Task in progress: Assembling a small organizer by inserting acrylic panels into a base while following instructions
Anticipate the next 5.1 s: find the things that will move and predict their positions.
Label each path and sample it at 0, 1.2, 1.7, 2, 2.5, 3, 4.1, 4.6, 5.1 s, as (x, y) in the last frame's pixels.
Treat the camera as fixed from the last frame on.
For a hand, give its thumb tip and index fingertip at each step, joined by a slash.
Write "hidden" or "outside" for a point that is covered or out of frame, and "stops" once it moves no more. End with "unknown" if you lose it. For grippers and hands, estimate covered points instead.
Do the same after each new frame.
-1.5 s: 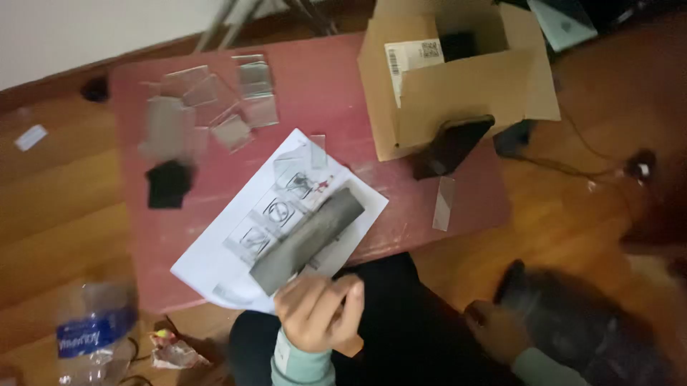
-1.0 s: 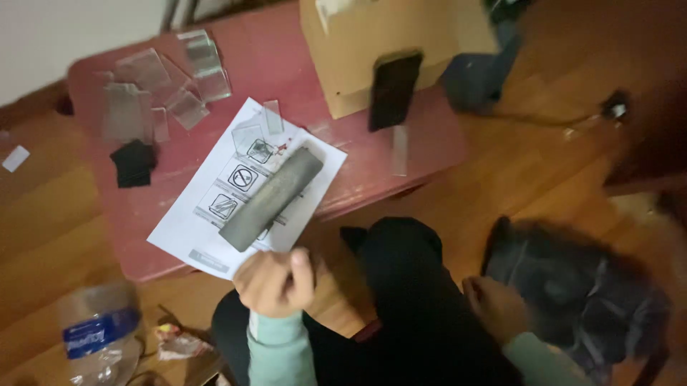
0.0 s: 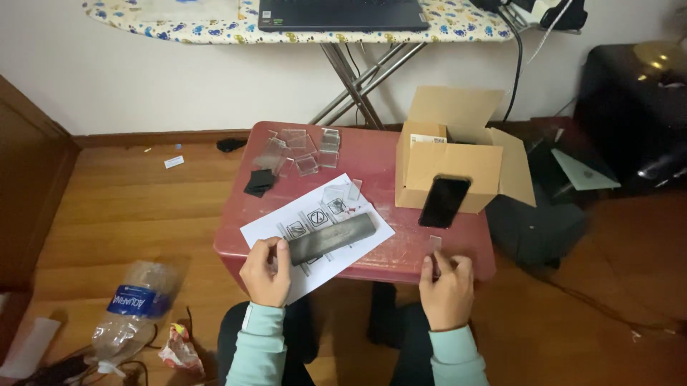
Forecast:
dark gray sharpening stone: (331, 238) (321, 257) (340, 233) stops
narrow clear acrylic strip: (436, 251) (350, 234) (343, 243) (329, 255) (356, 256) (341, 253) (312, 262) (317, 263) (326, 257)
left hand: (282, 243)/(282, 244) (313, 279)/(297, 253) (331, 250)/(316, 218) (326, 240)/(304, 209) (321, 242)/(303, 214) stops
right hand: (427, 261)/(436, 253) (341, 231)/(343, 211) (348, 240)/(350, 226) (343, 246)/(338, 229) (349, 242)/(344, 229) (344, 243)/(336, 226) (338, 250)/(327, 229) stops

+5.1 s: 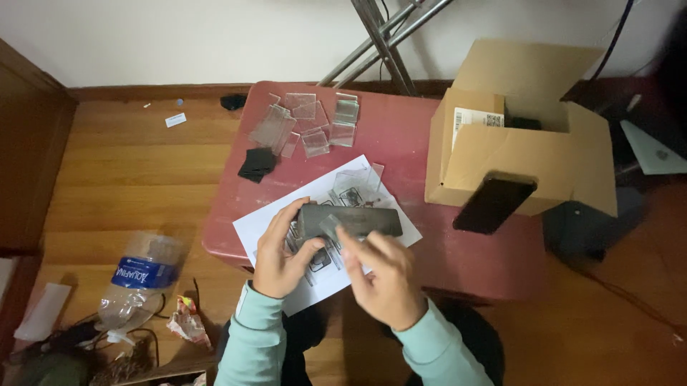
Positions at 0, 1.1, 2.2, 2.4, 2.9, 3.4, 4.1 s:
narrow clear acrylic strip: (337, 232) (337, 232) (344, 227) (341, 230) (351, 226) (346, 225) (341, 222)
right hand: (345, 252)/(337, 229) (349, 257)/(338, 232) (351, 250)/(345, 227) (351, 253)/(342, 231) (362, 247)/(352, 226) (355, 248)/(348, 227) (347, 246)/(340, 223)

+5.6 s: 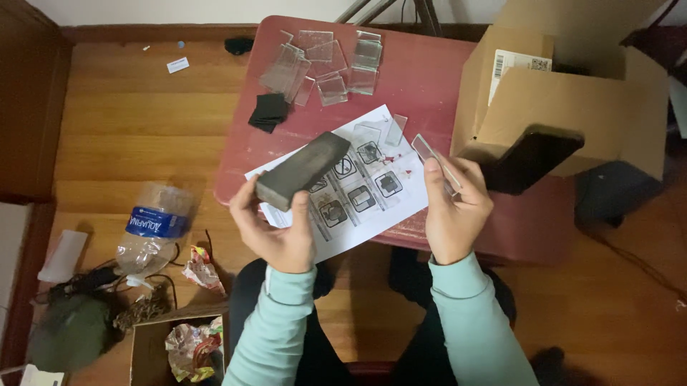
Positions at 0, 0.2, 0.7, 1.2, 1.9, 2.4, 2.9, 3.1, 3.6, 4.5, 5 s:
dark gray sharpening stone: (304, 169) (317, 182) (326, 189) (314, 197) (316, 193) (323, 182) (327, 181) (329, 181) stops
narrow clear acrylic strip: (435, 163) (421, 163) (352, 187) (328, 193) (325, 208) (349, 190) (339, 200) (339, 204) (341, 196) (346, 184) (346, 188)
left hand: (309, 189)/(256, 178) (334, 203)/(281, 193) (361, 224)/(307, 216) (350, 225)/(301, 215) (341, 229)/(292, 214) (344, 216)/(291, 197) (345, 215)/(298, 197) (349, 218)/(303, 198) (351, 216)/(302, 196) (346, 212)/(297, 193) (345, 214)/(299, 193)
right hand: (425, 162)/(431, 153) (421, 162)/(420, 146) (358, 194)/(349, 185) (339, 195)/(328, 190) (329, 226)/(317, 198) (350, 199)/(339, 180) (347, 212)/(328, 191) (344, 218)/(325, 193) (344, 210)/(329, 185) (347, 198)/(334, 175) (346, 199)/(335, 179)

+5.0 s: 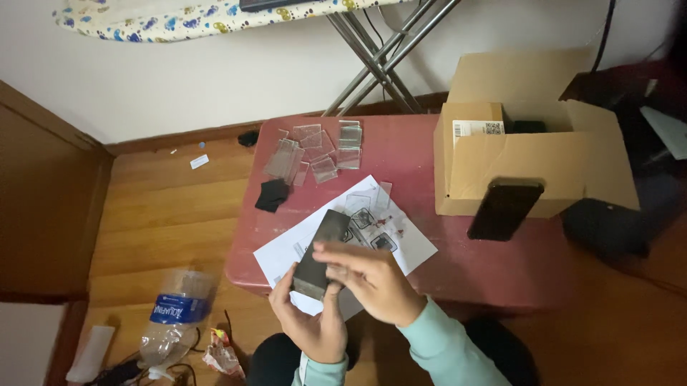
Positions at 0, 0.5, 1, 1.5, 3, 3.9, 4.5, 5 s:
narrow clear acrylic strip: (328, 263) (329, 268) (333, 266) (330, 267) (331, 265) (333, 255) (334, 253) (335, 248)
right hand: (330, 273)/(317, 256) (330, 278)/(317, 262) (331, 276)/(319, 260) (331, 277)/(317, 260) (329, 274)/(318, 256) (331, 263)/(322, 246) (333, 262)/(323, 244) (337, 260)/(325, 240)

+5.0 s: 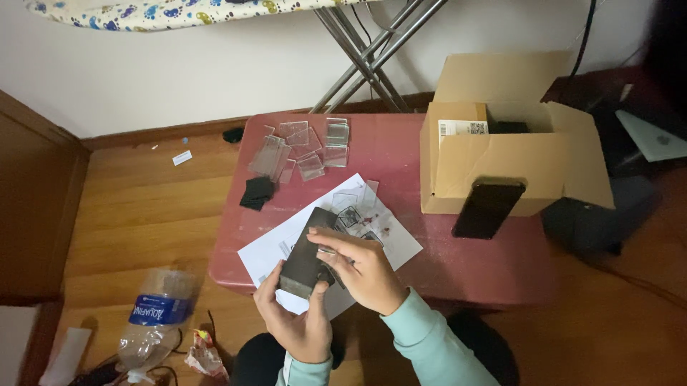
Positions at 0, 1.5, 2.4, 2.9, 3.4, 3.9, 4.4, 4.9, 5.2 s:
narrow clear acrylic strip: (321, 246) (314, 260) (318, 253) (317, 259) (318, 262) (317, 260) (319, 254) stops
right hand: (323, 257)/(311, 237) (319, 272)/(300, 254) (319, 264)/(305, 245) (316, 269)/(306, 250) (316, 272)/(303, 254) (317, 269)/(303, 249) (317, 265)/(307, 244) stops

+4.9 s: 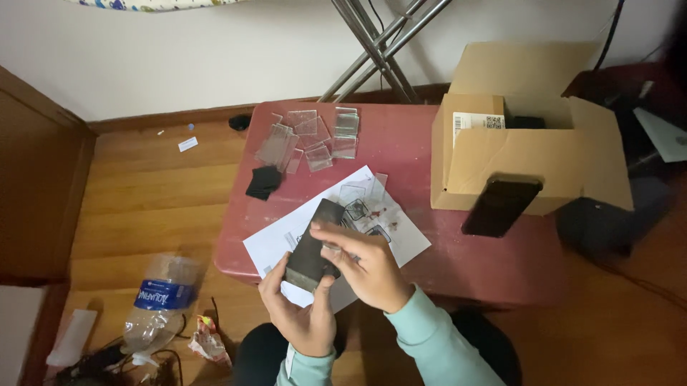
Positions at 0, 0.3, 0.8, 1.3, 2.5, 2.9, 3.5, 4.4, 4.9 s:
narrow clear acrylic strip: (326, 242) (324, 246) (326, 243) (326, 241) (322, 254) (328, 240) (329, 237) (393, 204) (378, 209)
right hand: (325, 253)/(315, 234) (323, 257)/(312, 237) (322, 253)/(313, 233) (324, 253)/(313, 233) (321, 265)/(308, 244) (325, 253)/(316, 233) (326, 249)/(319, 228) (397, 199)/(375, 194) (387, 204)/(368, 196)

